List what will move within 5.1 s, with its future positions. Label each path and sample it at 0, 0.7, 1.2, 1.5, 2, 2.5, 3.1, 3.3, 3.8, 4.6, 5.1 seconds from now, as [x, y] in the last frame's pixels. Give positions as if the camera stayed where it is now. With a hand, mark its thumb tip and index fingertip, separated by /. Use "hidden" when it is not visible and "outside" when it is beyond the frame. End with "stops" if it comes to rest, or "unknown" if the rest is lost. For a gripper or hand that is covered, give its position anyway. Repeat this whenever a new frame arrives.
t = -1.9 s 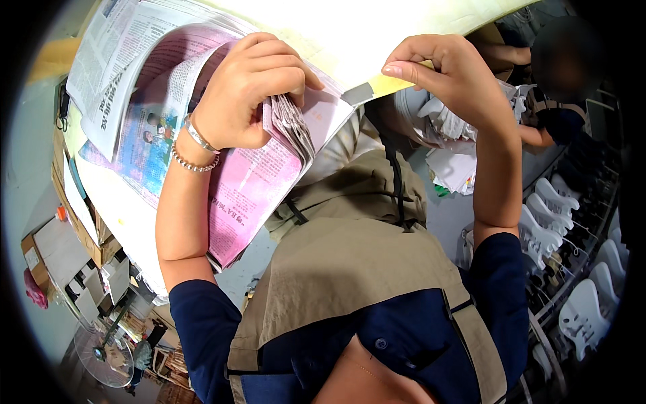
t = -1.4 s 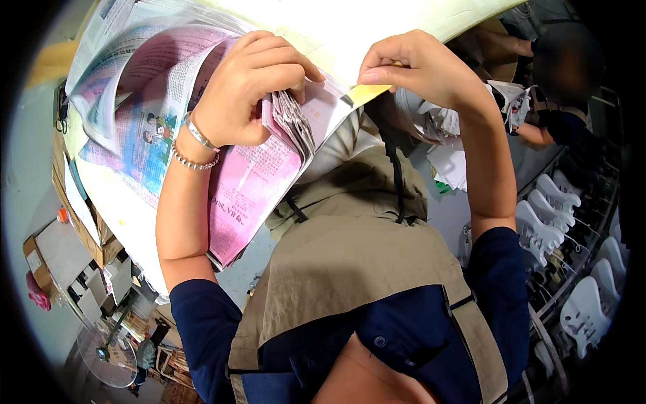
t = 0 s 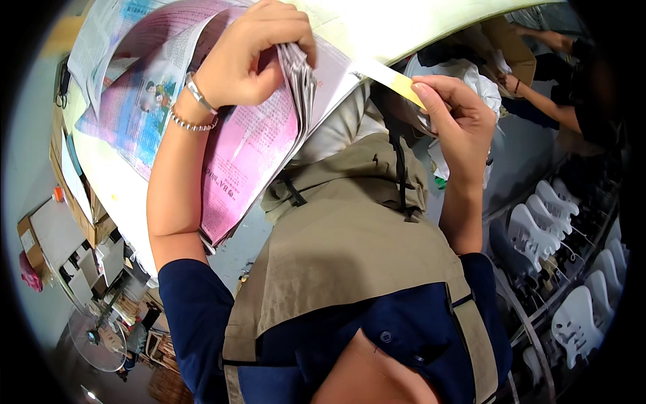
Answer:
yellow-handled knife: [398, 83] [398, 81] [385, 87] [384, 88] [384, 91] [380, 91] [377, 95] [380, 108] [336, 39] [329, 36] [330, 40]
bundle of pink and blue newspaper sheets: [232, 139] [237, 139] [236, 134] [236, 134] [224, 136] [225, 135] [223, 138] [222, 137] [227, 125] [213, 126] [245, 96]
left hand: [293, 87]/[287, 59] [291, 88]/[289, 63] [302, 112]/[281, 71] [299, 124]/[278, 74] [298, 128]/[279, 79] [302, 123]/[281, 76] [304, 125]/[279, 77] [305, 122]/[281, 77] [274, 90]/[295, 72] [278, 88]/[292, 69] [335, 66]/[350, 46]
right hand: [420, 87]/[417, 80] [417, 82]/[415, 77] [407, 88]/[404, 83] [406, 90]/[401, 83] [398, 88]/[396, 81] [398, 90]/[393, 84] [394, 99]/[390, 82] [401, 111]/[382, 88] [319, 80]/[330, 75] [321, 69]/[327, 69] [375, 44]/[368, 39]

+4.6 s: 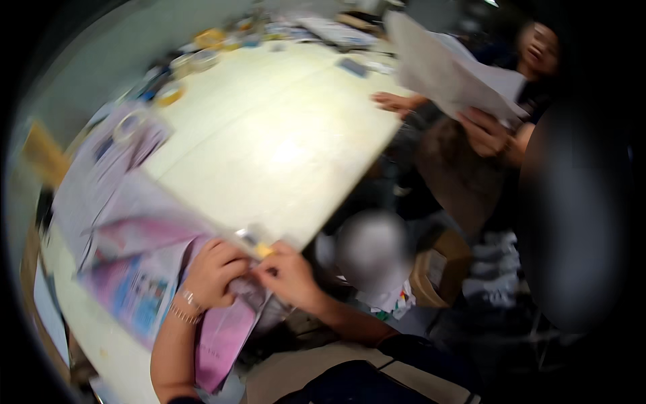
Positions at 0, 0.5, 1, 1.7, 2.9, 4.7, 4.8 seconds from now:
yellow-handled knife: [258, 246] [259, 249] [261, 252] [252, 259] [263, 256] [294, 258] [294, 258]
bundle of pink and blue newspaper sheets: [197, 313] [208, 291] [194, 316] [199, 314] [205, 315] [211, 321] [211, 321]
left hand: [235, 287]/[242, 275] [266, 267]/[272, 252] [229, 281]/[237, 274] [229, 287]/[232, 276] [230, 282]/[237, 273] [239, 282]/[238, 274] [240, 283]/[238, 274]
right hand: [258, 271]/[261, 270] [287, 245]/[282, 242] [253, 257]/[254, 252] [252, 270]/[255, 265] [256, 271]/[267, 264] [306, 253]/[298, 251] [305, 252]/[297, 251]

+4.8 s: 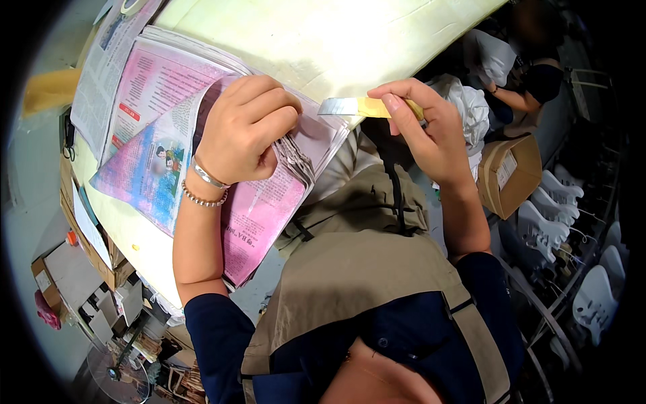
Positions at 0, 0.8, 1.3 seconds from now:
yellow-handled knife: [367, 107] [361, 110] [306, 200]
left hand: [283, 139]/[279, 127] [286, 137]/[290, 119] [278, 130]/[264, 118]
right hand: [386, 101]/[374, 97] [358, 98]/[354, 106] [308, 196]/[304, 198]

